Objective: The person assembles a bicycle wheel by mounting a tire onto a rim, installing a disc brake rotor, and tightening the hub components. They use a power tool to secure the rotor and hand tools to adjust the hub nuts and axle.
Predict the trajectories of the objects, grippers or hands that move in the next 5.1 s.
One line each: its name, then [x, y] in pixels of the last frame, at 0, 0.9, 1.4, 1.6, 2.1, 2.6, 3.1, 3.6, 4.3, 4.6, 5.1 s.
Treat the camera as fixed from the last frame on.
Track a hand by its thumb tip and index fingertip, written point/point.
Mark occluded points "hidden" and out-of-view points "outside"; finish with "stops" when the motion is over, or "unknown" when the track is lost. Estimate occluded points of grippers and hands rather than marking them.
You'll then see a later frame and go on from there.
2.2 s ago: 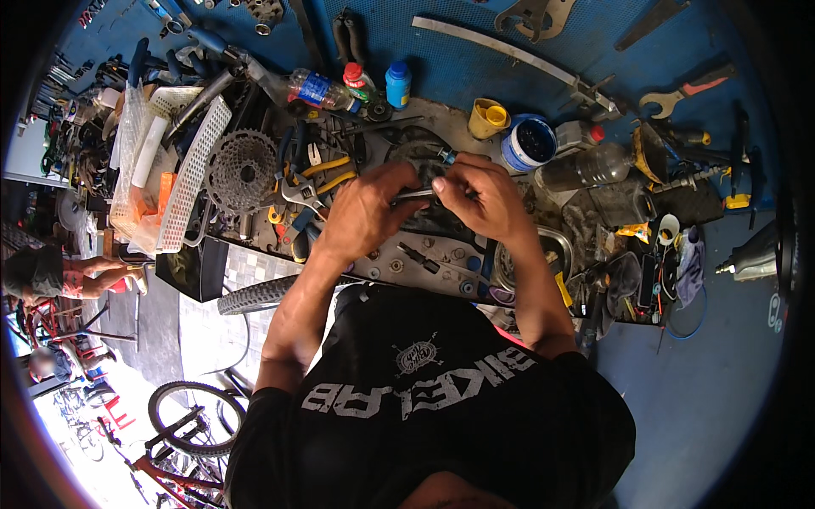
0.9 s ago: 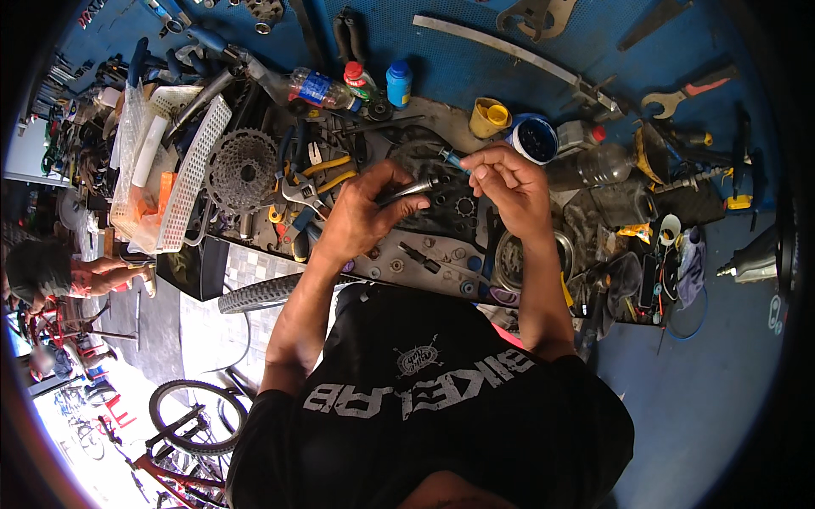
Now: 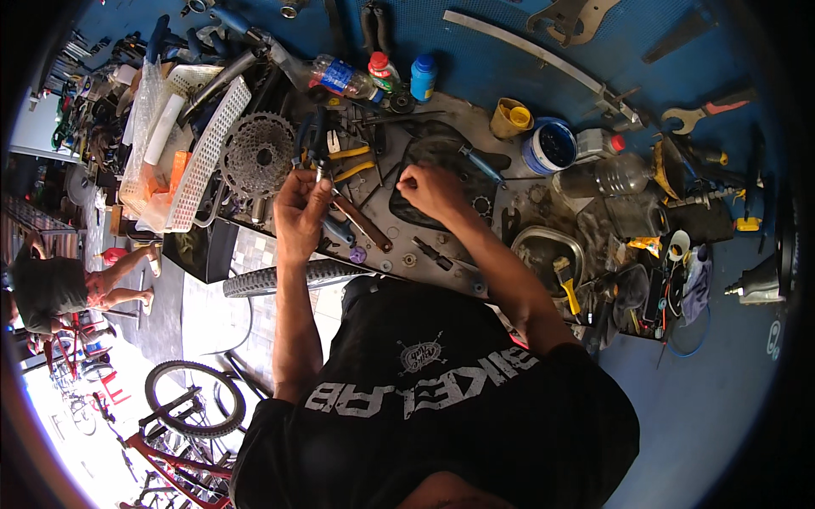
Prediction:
metal hub axle: [318, 177] [393, 200] [404, 203] [406, 202] [405, 206] [401, 206] [402, 209] [406, 210] [422, 201] stops
small black cone nut: hidden [412, 190] [428, 195] [431, 193] [427, 199] [419, 200] [419, 204] [425, 204] [447, 195] stops
round metal axle end nut: hidden hidden hidden hidden hidden hidden [481, 211] [510, 182] [484, 189] [463, 196] [461, 196]
left hand: [325, 180]/[324, 185] [404, 206]/[394, 200] [417, 215]/[404, 204] [418, 215]/[407, 204] [418, 217]/[409, 202] [411, 219]/[406, 199] [410, 222]/[404, 203] [413, 221]/[407, 203] [432, 214]/[427, 191] stops
right hand: [402, 186]/[406, 179] [419, 185]/[422, 177] [436, 204]/[439, 190] [434, 207]/[433, 180] [454, 213]/[455, 156] [483, 225]/[482, 213] [485, 222]/[486, 204] [511, 194]/[512, 174] [484, 203]/[486, 179] [464, 210]/[464, 186] [462, 211]/[460, 184]

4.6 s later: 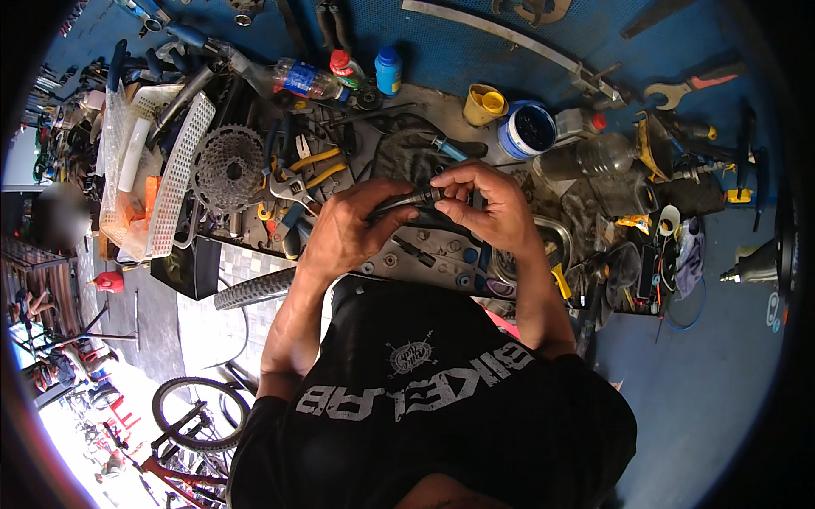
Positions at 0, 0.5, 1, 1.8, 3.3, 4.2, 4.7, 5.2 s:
round metal axle end nut: [437, 193] [434, 194] [431, 200] [433, 192] [435, 187] [433, 203] [409, 195] [404, 191]
left hand: [409, 215]/[405, 191] [408, 216]/[404, 190] [413, 219]/[408, 194] [417, 212]/[412, 187] [419, 211]/[414, 187] [419, 218]/[424, 193] [391, 212]/[411, 195] [382, 207]/[410, 200]
right hand: [439, 208]/[437, 184] [437, 209]/[432, 182] [428, 197]/[440, 193] [429, 198]/[446, 193] [436, 191]/[447, 182] [452, 195]/[450, 178] [456, 211]/[450, 188] [456, 207]/[452, 190]

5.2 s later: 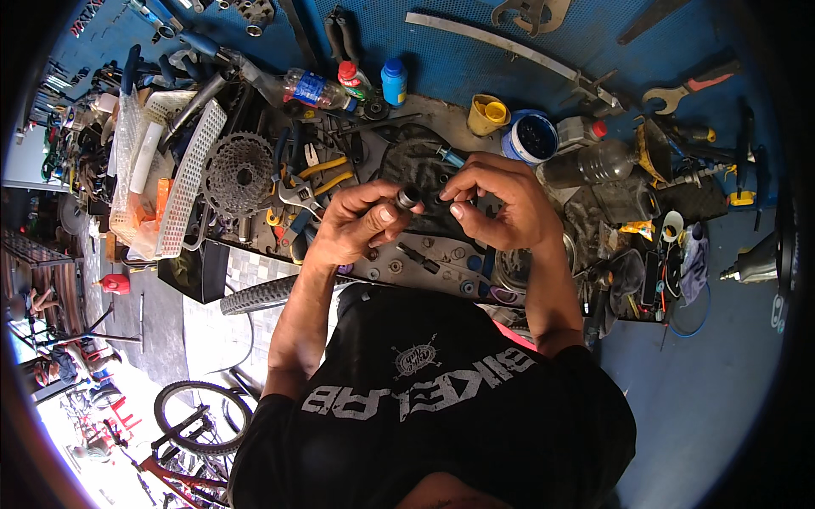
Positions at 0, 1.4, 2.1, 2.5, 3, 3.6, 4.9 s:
metal hub axle: [397, 204] [404, 203] [407, 203] [406, 198] [415, 196] [417, 197] [408, 199]
round metal axle end nut: [407, 196] hidden [433, 194] [433, 187] [436, 188] [440, 190] [472, 181]
left hand: [386, 211]/[413, 206] [418, 213]/[403, 192] [414, 216]/[404, 198] [413, 210]/[404, 190] [410, 208]/[399, 196] [417, 209]/[405, 191] [421, 213]/[412, 194]
right hand: [458, 212]/[454, 196] [426, 184]/[442, 196] [436, 206]/[429, 172] [439, 198]/[431, 171] [441, 197]/[437, 177] [445, 199]/[440, 177] [470, 193]/[467, 170]

